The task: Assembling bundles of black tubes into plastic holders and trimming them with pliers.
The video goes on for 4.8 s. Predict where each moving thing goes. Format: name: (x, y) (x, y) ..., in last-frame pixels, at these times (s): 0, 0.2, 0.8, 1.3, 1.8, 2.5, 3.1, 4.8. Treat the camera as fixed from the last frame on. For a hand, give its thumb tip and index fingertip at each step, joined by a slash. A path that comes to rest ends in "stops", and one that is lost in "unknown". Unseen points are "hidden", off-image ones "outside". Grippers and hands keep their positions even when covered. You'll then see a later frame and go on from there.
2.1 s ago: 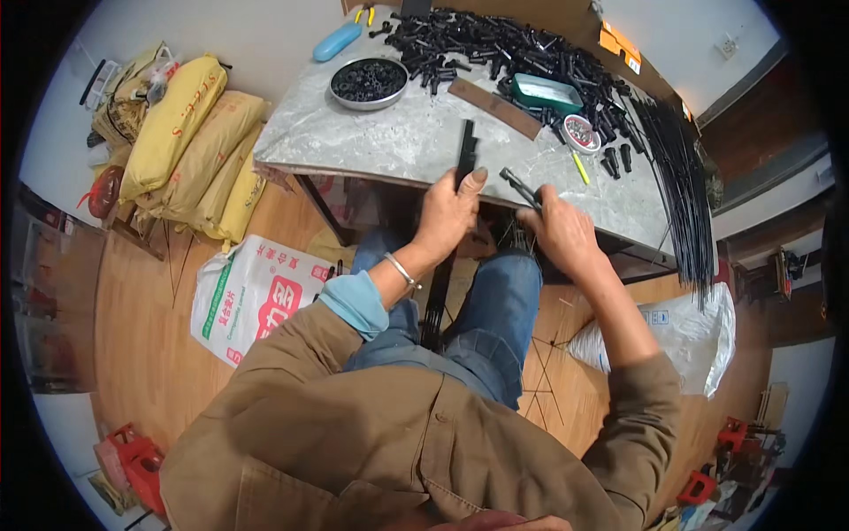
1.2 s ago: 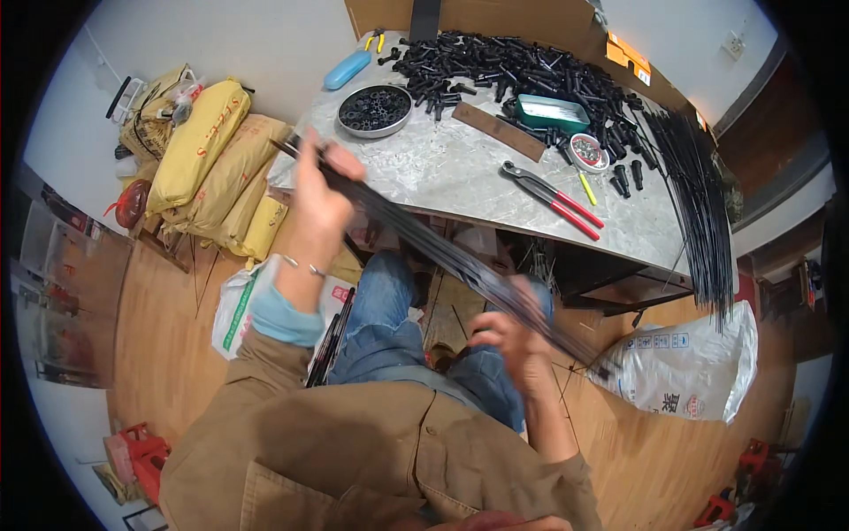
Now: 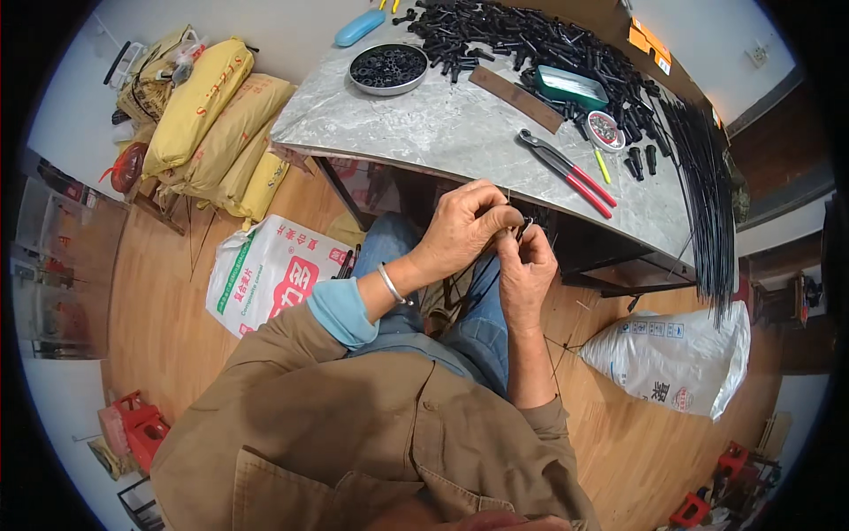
bundle of thin black rods: (478, 276) (464, 278) (472, 271) (475, 278) (452, 286) (444, 241) (451, 225) (460, 241)
left hand: (517, 215)/(502, 220) (505, 189)/(496, 226) (500, 198)/(504, 220) (510, 214)/(514, 235) (511, 207)/(497, 225) (408, 63)/(401, 57) (480, 133)/(488, 132) (488, 149)/(488, 154)
right hand: (499, 233)/(506, 241) (505, 239)/(500, 245) (536, 220)/(538, 212) (558, 208)/(528, 216) (492, 239)/(489, 234) (456, 217)/(457, 213) (462, 191)/(460, 198) (464, 205)/(465, 211)

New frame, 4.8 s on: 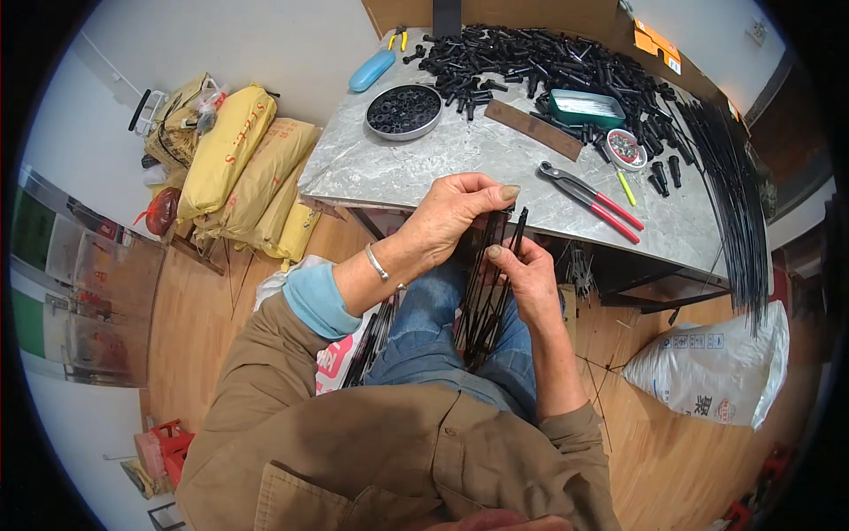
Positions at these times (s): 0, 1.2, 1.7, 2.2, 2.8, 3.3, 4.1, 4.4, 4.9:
bundle of thin black rods: (488, 285) (499, 298) (504, 319) (504, 313) (494, 319) (490, 316) (485, 316) (482, 308) (482, 323)
round black plastic holder: (508, 206) (523, 228) (524, 264) (524, 226) (513, 227) (512, 239) (506, 243) (486, 221) hidden
left hand: (508, 192)/(509, 196) (516, 230)/(526, 219) (521, 262)/(536, 251) (530, 238)/(529, 219) (523, 238)/(514, 218) (516, 254)/(517, 236) (524, 267)/(518, 266) (503, 230)/(510, 246) (502, 226)/(512, 261)
right hand: (490, 248)/(492, 253) (518, 248)/(518, 257) (517, 275)/(514, 279) (518, 247)/(524, 264) (508, 250)/(513, 267) (496, 264)/(506, 275) (501, 280)/(502, 291) (520, 267)/(534, 268) (527, 246)/(533, 252)

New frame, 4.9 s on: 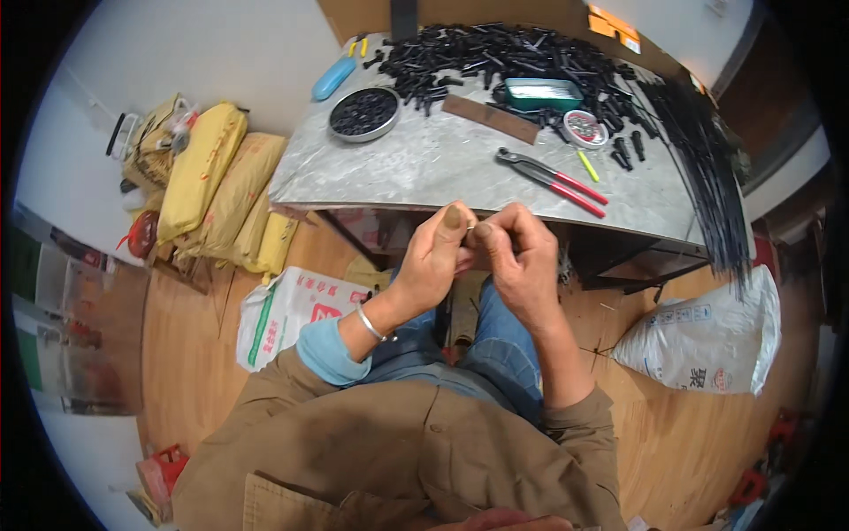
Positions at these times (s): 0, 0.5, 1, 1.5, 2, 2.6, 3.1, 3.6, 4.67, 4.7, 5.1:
red-handled pliers: (549, 179) (537, 173) (559, 178) (536, 227) (498, 282) (517, 274) (522, 280) (523, 316) (511, 294) stops
bundle of thin black rods: (444, 305) (436, 306) (416, 307) (418, 316) (438, 298) (452, 304) (454, 306) (443, 318) (417, 316) stops
left hand: (453, 208)/(470, 243) (445, 202)/(467, 236) (430, 187)/(473, 230) (441, 196)/(474, 224) (434, 208)/(455, 230) (431, 202)/(463, 230) (442, 207)/(467, 230) (469, 240)/(496, 256) (454, 210)/(485, 261) (455, 210)/(486, 261) (465, 214)/(489, 271)
right hand: (481, 226)/(489, 232) (546, 182)/(556, 180) (559, 210)/(574, 207) (579, 236)/(578, 224) (508, 317)/(511, 295) (513, 303)/(527, 296) (535, 314)/(533, 273) (539, 355)/(544, 351) (517, 314)/(519, 332) (516, 312)/(520, 332) (512, 314)/(529, 340)

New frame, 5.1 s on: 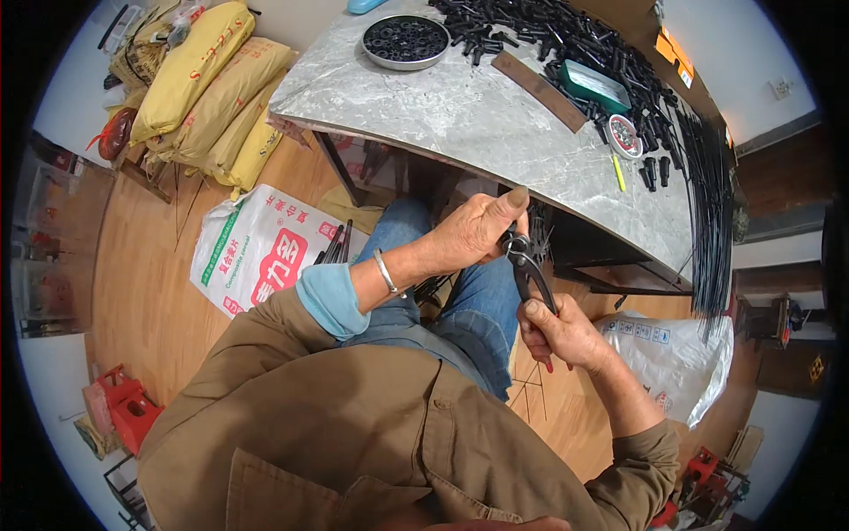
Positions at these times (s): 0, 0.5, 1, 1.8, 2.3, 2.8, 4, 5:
red-handled pliers: (533, 287) (574, 216) (618, 127) (623, 142) (588, 197) (574, 206) (525, 251) (527, 289)
bundle of thin black rods: (438, 281) (450, 255) (453, 237) (466, 253) (467, 289) (453, 315) (434, 272) (437, 291)
left hand: (519, 189)/(514, 251) (497, 158)/(520, 209) (487, 146)/(511, 200) (520, 174)/(545, 187) (532, 216)/(546, 191) (519, 225)/(532, 191) (469, 155)/(503, 202) (499, 182)/(504, 245)
right hand: (525, 301)/(530, 329) (591, 215)/(590, 206) (620, 137)/(624, 132) (610, 143)/(605, 160) (559, 191)/(543, 211) (547, 197)/(533, 203) (505, 273)/(490, 235) (518, 314)/(513, 304)

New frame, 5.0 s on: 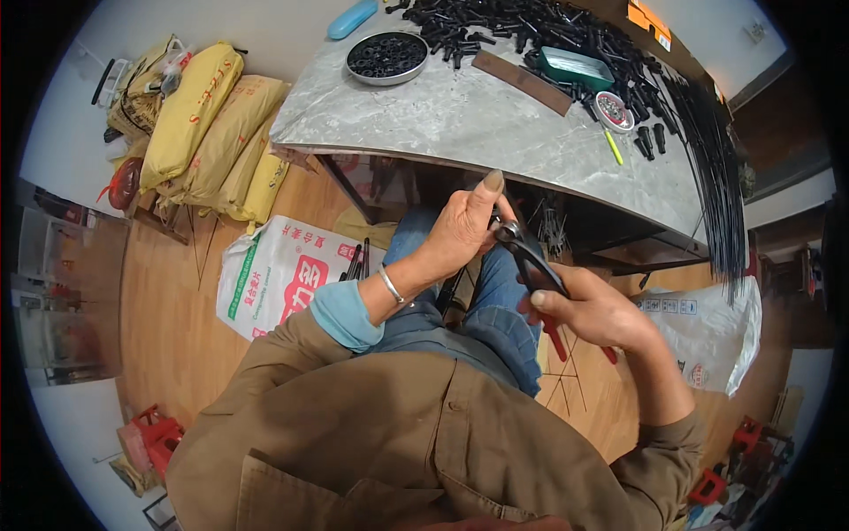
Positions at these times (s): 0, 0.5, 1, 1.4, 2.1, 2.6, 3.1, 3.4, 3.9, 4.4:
red-handled pliers: (540, 273) (539, 270) (523, 133) (531, 130) (532, 128) (530, 125) (527, 130) (511, 132) (530, 133) (527, 135)
bundle of thin black rods: (452, 285) (449, 291) (252, 197) (345, 278) (345, 300) (334, 313) hidden hidden hidden hidden
left hand: (496, 173)/(512, 234) (504, 181)/(516, 235) (110, 34)/outside (356, 210)/(351, 217) (358, 310)/(350, 320) (330, 335)/(334, 350) (320, 142)/(314, 122) (372, 124)/(369, 108) (380, 114)/(377, 113) (392, 113)/(386, 107)
right hand: (534, 298)/(529, 291) (531, 288)/(536, 288) (515, 146)/(534, 127) (532, 137)/(545, 119) (545, 128)/(551, 109) (542, 124)/(549, 108) (540, 125)/(546, 110) (517, 129)/(530, 115) (535, 131)/(539, 124) (549, 133)/(546, 127)

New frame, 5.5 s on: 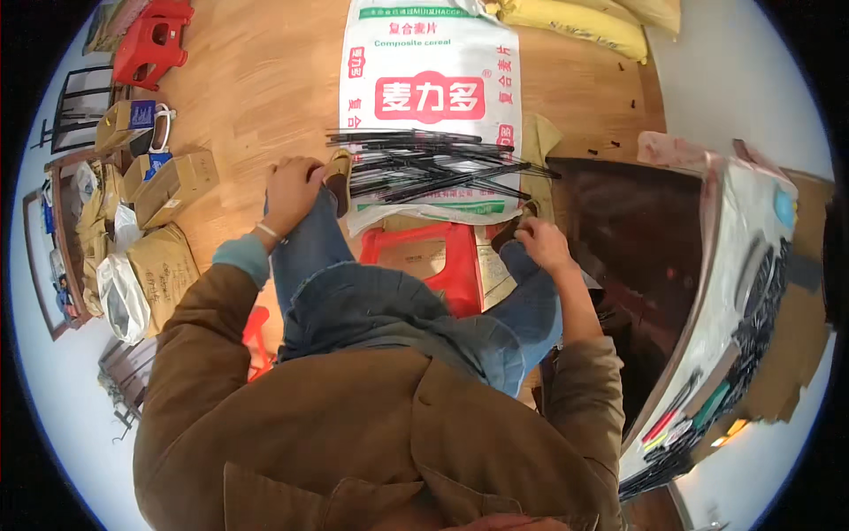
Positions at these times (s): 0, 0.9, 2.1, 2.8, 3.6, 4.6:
bunch of assembled black rod bundles: (431, 167) (431, 167) (430, 152) (425, 138) (409, 146) (439, 136)
left hand: (323, 170)/(319, 168) (323, 199)/(323, 191) (341, 202)/(338, 194) (348, 201)/(343, 192) (357, 199)/(355, 190) (361, 198)/(359, 189)
right hand: (521, 230)/(525, 227) (526, 190)/(532, 178) (496, 196)/(497, 188) (554, 239)/(564, 234) (428, 162)/(426, 158) (500, 161)/(497, 145)

